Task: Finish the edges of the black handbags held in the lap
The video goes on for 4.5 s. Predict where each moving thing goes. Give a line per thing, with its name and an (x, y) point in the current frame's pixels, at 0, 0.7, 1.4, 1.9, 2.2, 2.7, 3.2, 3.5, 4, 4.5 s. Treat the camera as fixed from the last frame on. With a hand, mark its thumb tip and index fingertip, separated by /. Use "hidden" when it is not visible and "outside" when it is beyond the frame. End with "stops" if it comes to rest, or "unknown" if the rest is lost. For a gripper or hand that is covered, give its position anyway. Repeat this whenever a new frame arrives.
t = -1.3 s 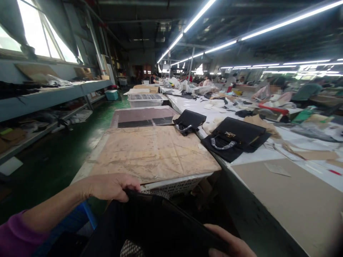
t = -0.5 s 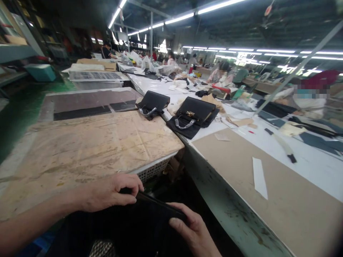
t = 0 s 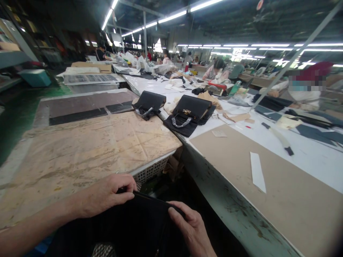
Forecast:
black handbag: (131, 230) (133, 231) (134, 233) (135, 233) (133, 233) (132, 231) (127, 231) (125, 232) (131, 242) (131, 248)
left hand: (134, 193)/(127, 198) (136, 194)/(128, 200) (131, 207)/(124, 210) (129, 212)/(122, 214) (127, 210)/(120, 212) (129, 199)/(123, 204) (130, 198)/(122, 202) (130, 200)/(121, 203) (130, 199)/(126, 202) (132, 198)/(127, 202)
right hand: (170, 209)/(163, 204) (169, 209)/(164, 207) (160, 216)/(158, 202) (163, 214)/(164, 210) (161, 214)/(165, 215) (164, 207)/(166, 213) (163, 206)/(176, 209) (160, 208)/(157, 207) (146, 227)/(156, 217) (138, 221)/(144, 215)

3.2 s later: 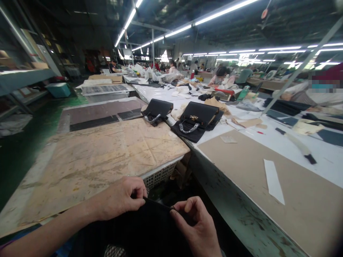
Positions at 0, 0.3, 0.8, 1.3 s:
black handbag: (140, 232) (139, 233) (144, 244) (144, 249)
right hand: (174, 210)/(186, 214) (171, 212)/(168, 212) (157, 231)/(166, 222) (150, 224)/(155, 218)

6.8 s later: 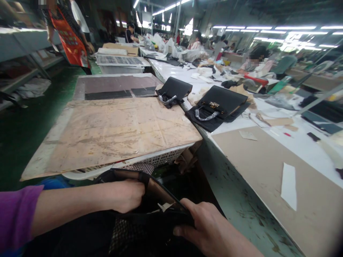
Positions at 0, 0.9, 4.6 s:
black handbag: (145, 223) (159, 208) (151, 199)
left hand: (135, 210)/(131, 218) (152, 186)/(149, 192) (170, 184)/(168, 185)
right hand: (181, 231)/(182, 223) (184, 206)/(175, 194) (177, 187)/(171, 187)

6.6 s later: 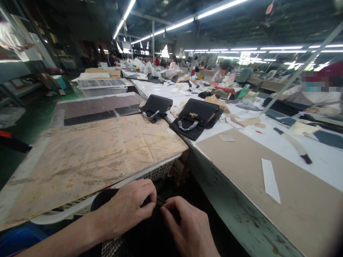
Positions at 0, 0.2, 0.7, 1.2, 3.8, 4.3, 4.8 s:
black handbag: (146, 236) (146, 236) (145, 236) (149, 234) hidden hidden (122, 231)
right hand: (167, 209)/(165, 212) (167, 207)/(167, 213) (166, 206)/(167, 207) (171, 218)/(169, 223) unknown

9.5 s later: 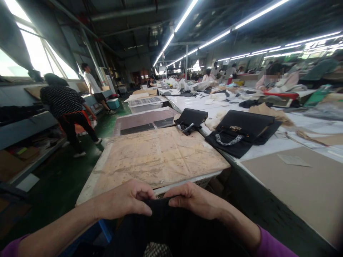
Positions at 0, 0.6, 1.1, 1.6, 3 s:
black handbag: (169, 232) (171, 241) (152, 238) (135, 235) outside
left hand: (152, 214)/(159, 211) (159, 213)/(159, 215) (157, 214)/(159, 203) (141, 216)/(150, 218) (136, 215)/(139, 215)
right hand: (169, 207)/(163, 210) (174, 213)/(170, 219) unknown

